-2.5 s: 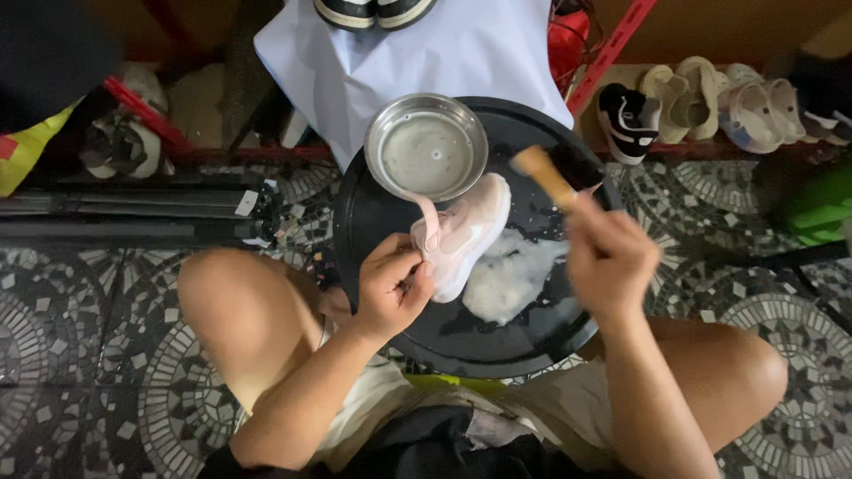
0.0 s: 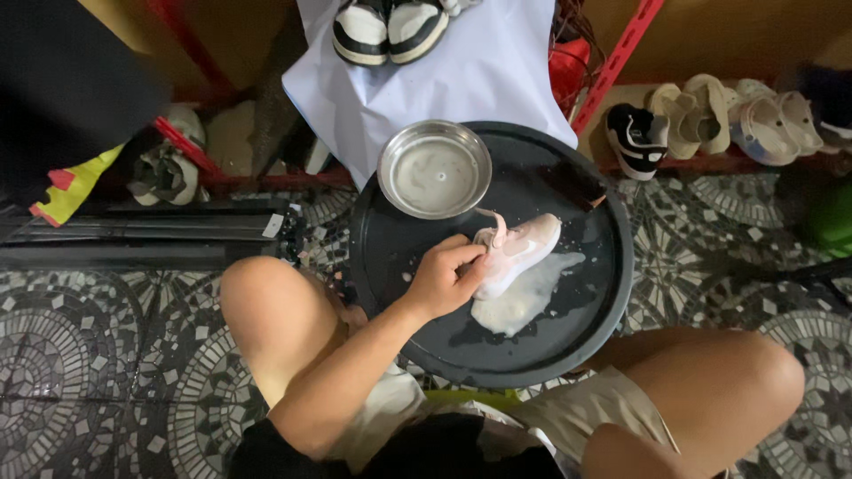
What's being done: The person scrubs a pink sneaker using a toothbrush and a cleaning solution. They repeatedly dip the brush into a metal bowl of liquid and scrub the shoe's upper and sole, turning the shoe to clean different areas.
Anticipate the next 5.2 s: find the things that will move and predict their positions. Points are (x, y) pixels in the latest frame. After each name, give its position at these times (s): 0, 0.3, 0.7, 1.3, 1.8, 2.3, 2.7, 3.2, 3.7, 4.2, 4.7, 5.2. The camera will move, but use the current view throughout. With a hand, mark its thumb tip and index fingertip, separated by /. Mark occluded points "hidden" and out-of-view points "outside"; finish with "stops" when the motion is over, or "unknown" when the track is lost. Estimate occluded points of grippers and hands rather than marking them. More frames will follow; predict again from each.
small pink sneaker: (514, 253) (513, 255) (511, 251) (477, 242) (441, 230) (437, 237) (430, 238) (448, 249) (459, 260) (459, 249) (463, 257) (455, 250)
orange toothbrush: hidden hidden hidden (609, 100) (465, 157) (471, 167) (497, 162) (556, 227) (538, 277) (513, 264) (507, 246) (522, 240)
left hand: (486, 259)/(486, 263) (485, 259)/(487, 266) (478, 259)/(479, 264) (452, 255)/(456, 260) (432, 259)/(424, 255) (419, 255)/(421, 250) (405, 248)/(425, 241) (440, 275)/(425, 218) (465, 290)/(443, 273) (462, 269)/(438, 266) (450, 272)/(439, 281) (425, 285)/(446, 280)

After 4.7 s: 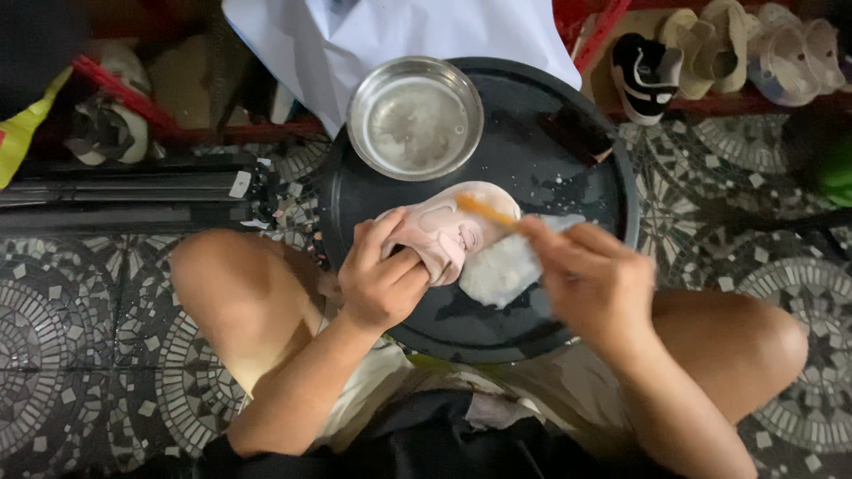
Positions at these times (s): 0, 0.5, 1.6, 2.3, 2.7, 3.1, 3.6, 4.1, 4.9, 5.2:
small pink sneaker: (450, 230) (440, 224) (428, 230) (423, 247) (418, 250) (416, 254) (414, 251) (411, 257) (413, 261) (419, 259)
orange toothbrush: (501, 217) (518, 209) (511, 246) (522, 235) (496, 278) (500, 246) (481, 252) (473, 262) (474, 249) (475, 249)
left hand: (435, 249)/(423, 256) (406, 267)/(430, 258) (434, 257)/(412, 239) (429, 275)/(411, 258) (426, 282)/(409, 262) (426, 279)/(419, 246) (417, 295)/(416, 205) (396, 299)/(406, 205) (377, 309)/(425, 227) (377, 308)/(432, 231)
right hand: (535, 244)/(525, 235) (542, 242)/(534, 239) (552, 253)/(533, 245) (548, 255)/(537, 245) (530, 273)/(520, 266) (516, 269)/(509, 259) (496, 281)/(489, 272) (488, 283)/(484, 274) (492, 260)/(485, 253) (492, 261)/(488, 255)

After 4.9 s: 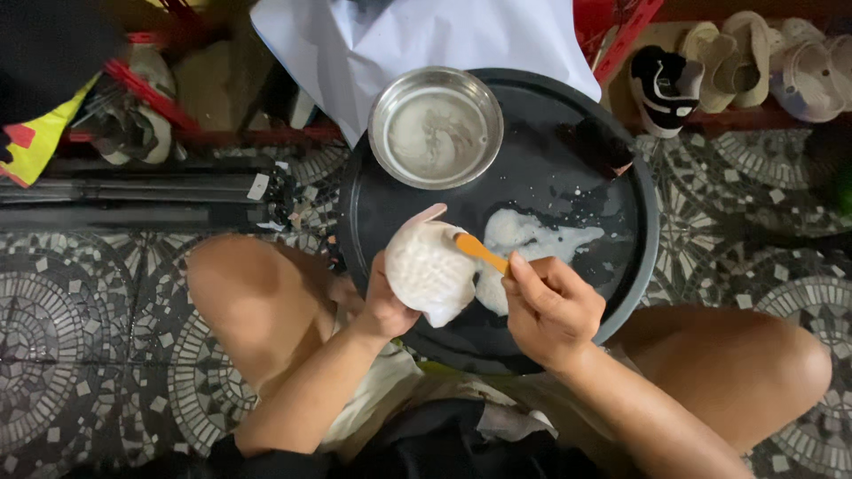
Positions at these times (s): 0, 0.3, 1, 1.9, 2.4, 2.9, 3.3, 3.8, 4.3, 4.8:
small pink sneaker: (430, 269) (436, 267) (417, 251) (432, 262) (442, 257) (428, 256) (407, 266) (417, 278) (411, 285) (433, 300)
orange toothbrush: (491, 258) (492, 258) (473, 266) (490, 264) (526, 259) (507, 289) (470, 303) (467, 295) (470, 301) (545, 262)
left hand: (394, 315)/(441, 234) (394, 315)/(449, 239) (412, 272)/(434, 232) (411, 284)/(456, 226) (412, 261)/(477, 224) (420, 248)/(489, 237) (427, 265)/(495, 272) (435, 258)/(497, 289) (434, 265)/(477, 281) (385, 367)/(425, 279)
right hand: (509, 269)/(502, 263) (509, 270)/(505, 265) (504, 276)/(493, 269) (519, 274)/(505, 270) (539, 264)/(538, 257) (530, 279)/(521, 278) (504, 299)/(491, 289) (498, 297)/(490, 287) (501, 303)/(487, 291) (561, 276)/(554, 260)

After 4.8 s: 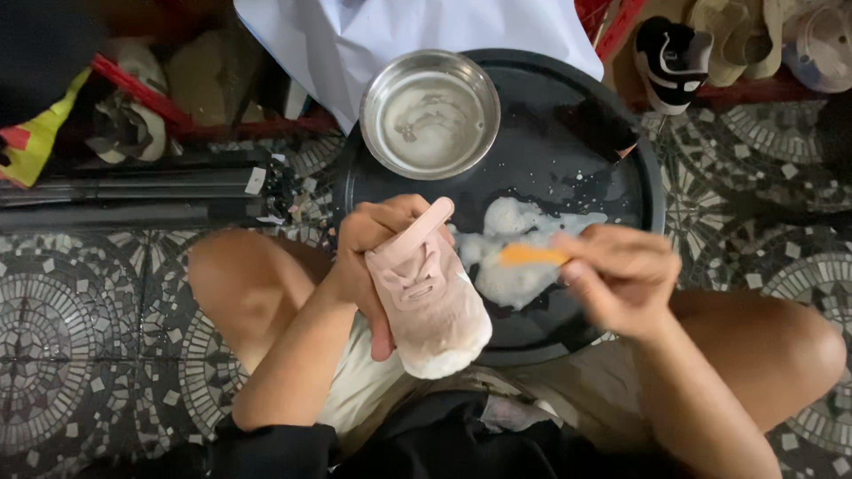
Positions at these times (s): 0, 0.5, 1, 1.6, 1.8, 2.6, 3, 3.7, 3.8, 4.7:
small pink sneaker: (427, 298) (452, 302) (462, 273) (468, 253) (461, 223) (468, 192) (468, 176) (476, 188) (481, 189) (482, 197)
orange toothbrush: (543, 255) (545, 329) (525, 289) (521, 287) (540, 253) (513, 226) (534, 194) (514, 209) (511, 223) (528, 203)
left hand: (380, 368)/(419, 277) (432, 369)/(409, 288) (459, 326)/(418, 269) (467, 309)/(417, 259) (468, 256)/(425, 232) (464, 221)/(428, 242) (459, 220)/(432, 236) (467, 245)/(461, 234) (467, 243)/(463, 236) (450, 243)/(427, 246)
right hand: (560, 269)/(552, 253) (573, 320)/(560, 300) (565, 298)/(550, 274) (564, 291)/(550, 268) (575, 265)/(570, 247) (549, 238)/(543, 228) (552, 231)/(544, 218) (553, 227)/(540, 215) (549, 234)/(539, 224) (562, 227)/(551, 226)

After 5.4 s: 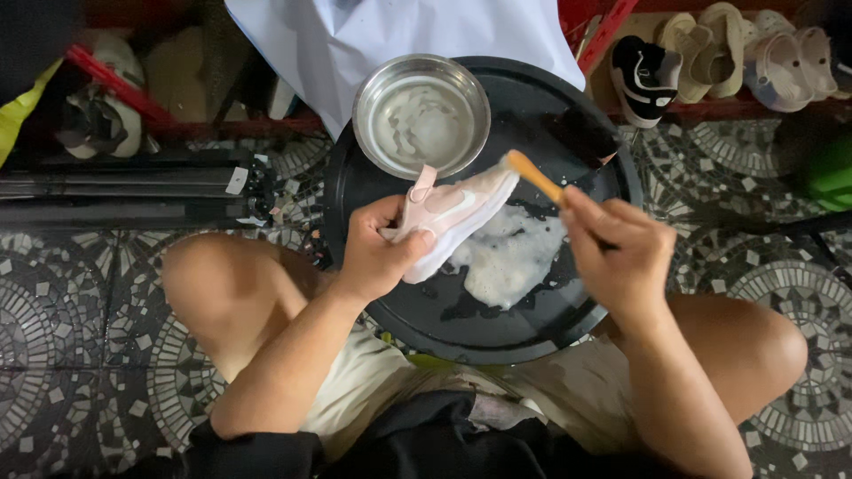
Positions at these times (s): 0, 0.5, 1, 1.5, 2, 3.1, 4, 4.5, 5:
small pink sneaker: (453, 220) (458, 196) (455, 194) (445, 182) (449, 185) (445, 186) (442, 192) (459, 205) (449, 201)
orange toothbrush: (543, 184) (499, 245) (453, 294) (466, 260) (451, 270) (489, 254) (498, 235) (469, 251) (522, 212)
left hand: (433, 229)/(424, 230) (417, 205)/(431, 223) (412, 189)/(437, 211) (403, 187)/(422, 219) (392, 196)/(420, 209) (409, 193)/(433, 212) (416, 205)/(430, 219) (429, 215)/(433, 247) (434, 214)/(434, 247)
right hand: (571, 217)/(563, 199) (533, 256)/(527, 247) (495, 286)/(482, 280) (501, 272)/(489, 258) (500, 270)/(484, 261) (514, 259)/(515, 258) (532, 245)/(529, 255) (520, 250)/(513, 244) (547, 231)/(544, 225)

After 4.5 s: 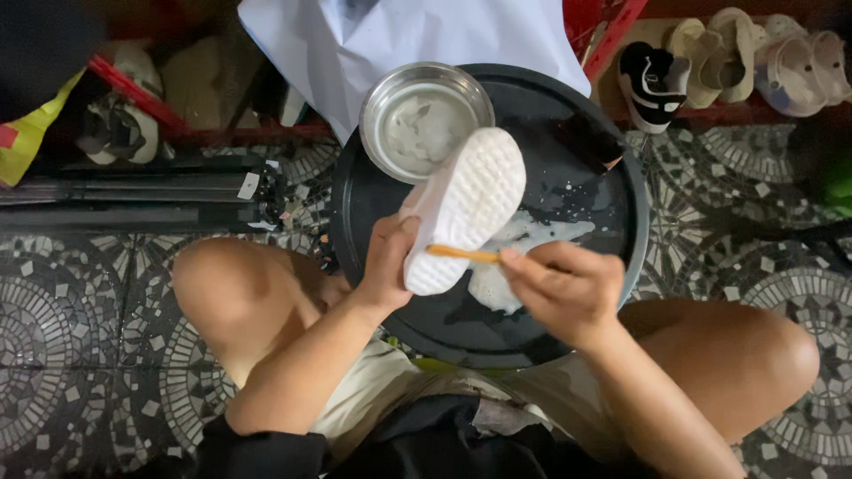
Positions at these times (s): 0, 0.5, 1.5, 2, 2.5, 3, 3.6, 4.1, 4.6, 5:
small pink sneaker: (465, 210) (454, 206) (469, 231) (459, 233) (484, 257) (458, 249) (440, 232) (451, 228) (457, 241) (443, 232)
orange toothbrush: (474, 255) (527, 218) (536, 217) (553, 210) (554, 206) (551, 224) (536, 237) (481, 269) (533, 237) (535, 227)
left hand: (434, 219)/(439, 251) (439, 219)/(439, 251) (432, 233)/(415, 257) (447, 261)/(456, 243) (462, 293)/(475, 229) (419, 272)/(441, 234) (405, 258)/(421, 251) (409, 237)/(421, 253) (411, 253)/(433, 250) (408, 258)/(436, 220)
right hand: (526, 255)/(518, 249) (552, 236)/(549, 230) (562, 228)/(561, 222) (571, 231)/(577, 218) (574, 231)/(582, 215) (567, 241)/(572, 231) (571, 256)/(558, 256) (537, 271)/(526, 266) (562, 248)/(563, 246) (560, 243)/(563, 239)

